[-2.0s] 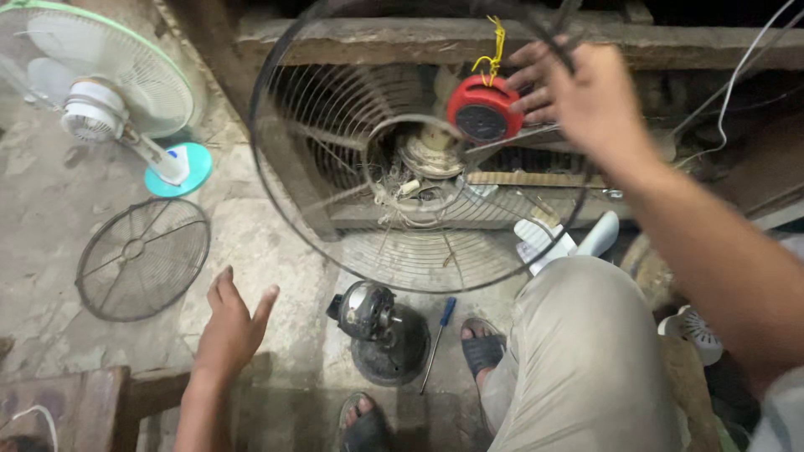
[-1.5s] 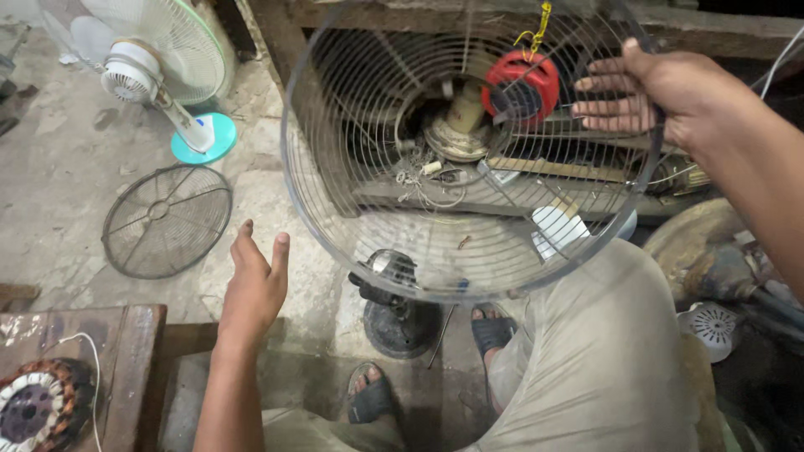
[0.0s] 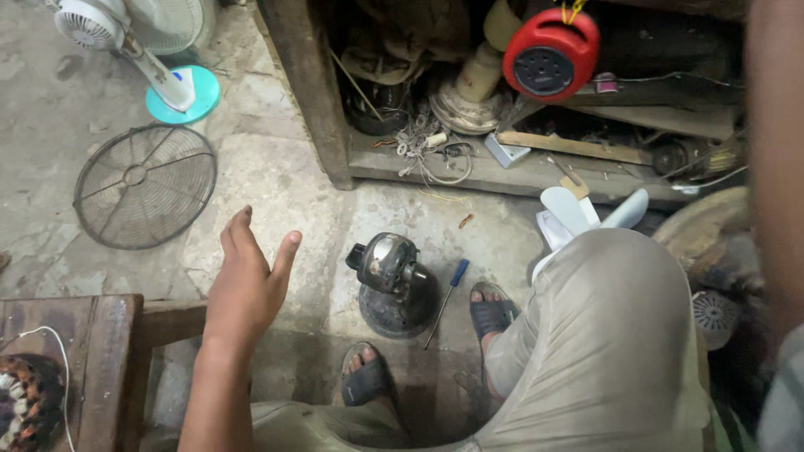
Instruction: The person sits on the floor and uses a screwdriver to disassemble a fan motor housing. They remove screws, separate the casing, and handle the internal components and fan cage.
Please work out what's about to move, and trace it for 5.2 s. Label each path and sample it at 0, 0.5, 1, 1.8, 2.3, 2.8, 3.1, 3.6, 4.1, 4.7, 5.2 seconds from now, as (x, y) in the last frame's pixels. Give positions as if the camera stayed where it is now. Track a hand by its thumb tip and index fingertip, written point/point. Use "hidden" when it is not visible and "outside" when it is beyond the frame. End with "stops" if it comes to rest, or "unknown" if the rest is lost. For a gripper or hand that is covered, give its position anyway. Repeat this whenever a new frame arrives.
wire fan cage with small center ring: (143, 183) (143, 183) (143, 183) (143, 183) (162, 143) (175, 106) (185, 97) (211, 36) (231, 78) (192, 110) (506, 1)
left hand: (296, 237)/(241, 210) (316, 254)/(253, 212) (306, 256)/(285, 256) (237, 215)/(207, 203) (235, 209)/(215, 206) (252, 201)/(231, 189) (258, 204)/(239, 179) (199, 156)/(191, 140) (95, 153)/(90, 133) outside (236, 65)/(257, 76)
right hand: outside (703, 7)/outside (552, 246)/(537, 224) (582, 272)/(568, 260) (603, 276)/(588, 261) (595, 289)/(578, 270) (563, 282)/(547, 262) (496, 243)/(496, 235) (478, 241)/(475, 225) (473, 211)/(461, 182) (603, 98)/(576, 64)

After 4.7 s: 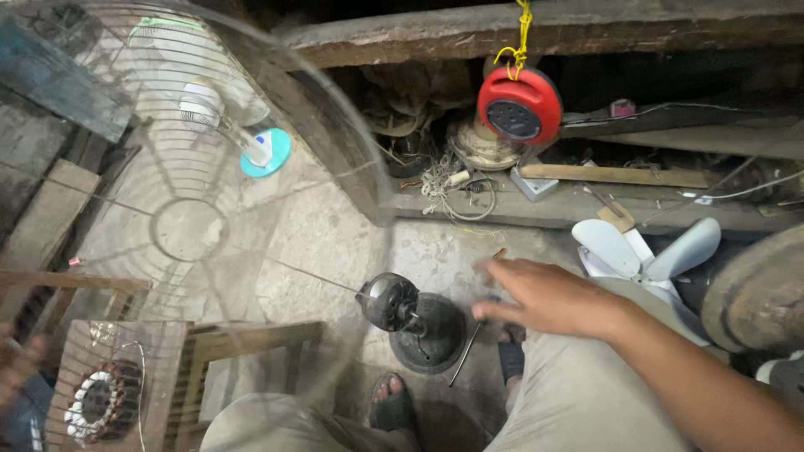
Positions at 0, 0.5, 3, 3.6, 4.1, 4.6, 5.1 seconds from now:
wire fan cage with small center ring: (188, 226) (440, 151) hidden hidden hidden hidden hidden
black fan motor on round base: (404, 314) (404, 314) (404, 314) (382, 323) (383, 317) stops
left hand: (8, 321)/(39, 297) (223, 186)/(253, 183) (255, 265)/(282, 260) (354, 346)/(350, 305) (357, 325)/(361, 309) (366, 317)/(361, 314) (371, 318)/(364, 312)
right hand: (485, 310)/(480, 267) (634, 213)/(608, 155) unknown

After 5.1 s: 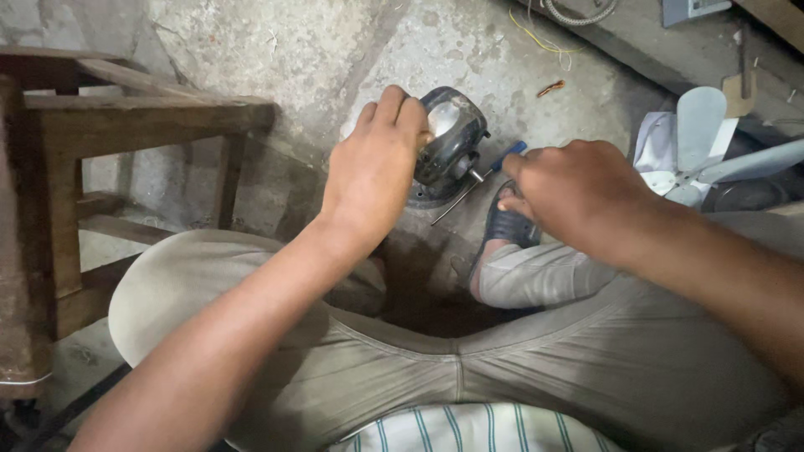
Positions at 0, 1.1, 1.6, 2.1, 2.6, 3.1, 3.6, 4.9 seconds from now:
black fan motor on round base: (442, 141) (435, 150) (437, 146) (438, 146) (430, 143) (432, 142) (428, 152) (421, 164)
left hand: (422, 139)/(414, 127) (397, 137)/(407, 110) (411, 158)/(420, 128) (418, 154)/(416, 139) (382, 107)/(386, 97) (361, 127)/(358, 91) outside/(417, 4) (374, 25)/(373, 42)
right hand: (503, 208)/(516, 173) (471, 144)/(468, 124) (464, 128)/(476, 115) (456, 126)/(468, 113) (464, 118)/(465, 104) (472, 114)/(479, 101) outside/(489, 62) (459, 212)/(440, 91)

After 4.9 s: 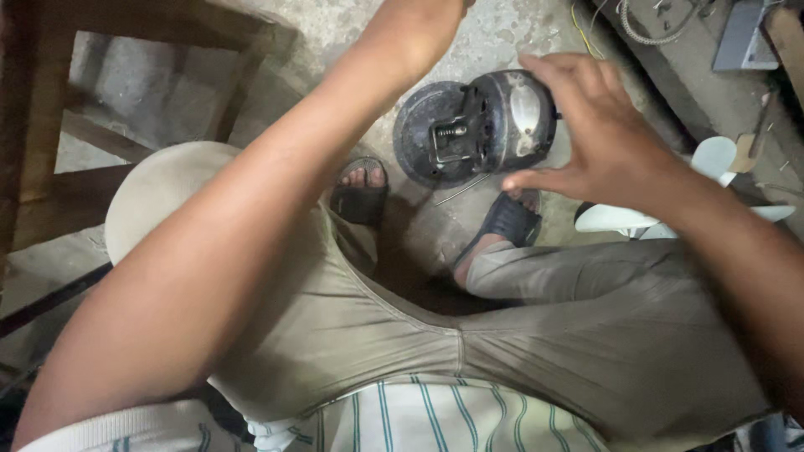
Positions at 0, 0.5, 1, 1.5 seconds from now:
black fan motor on round base: (492, 126) (511, 115) (520, 86) (521, 88)
left hand: outside/(451, 5) (477, 25)/(437, 56) (524, 94)/(531, 4) (520, 102)/(527, 14)
right hand: (512, 185)/(529, 56) (528, 172)/(534, 44) (545, 120)/(552, 14) (547, 184)/(595, 178)

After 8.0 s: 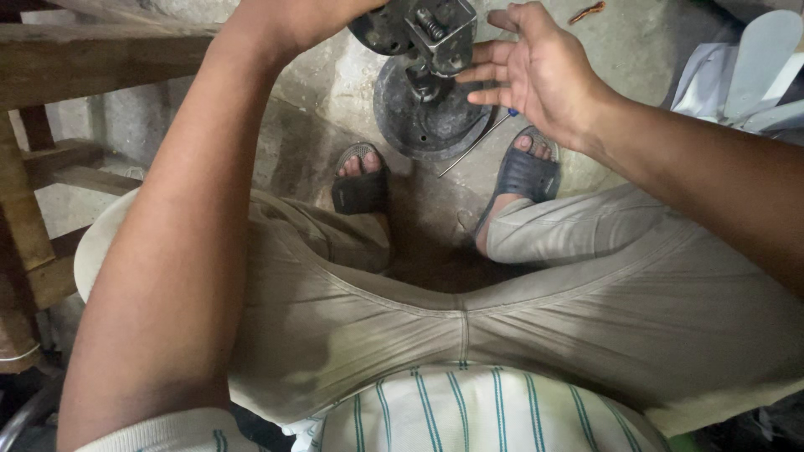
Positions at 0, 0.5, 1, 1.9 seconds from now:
right hand: (517, 8)/(489, 16) outside/(511, 2) (471, 28)/(480, 34) (513, 100)/(533, 82)

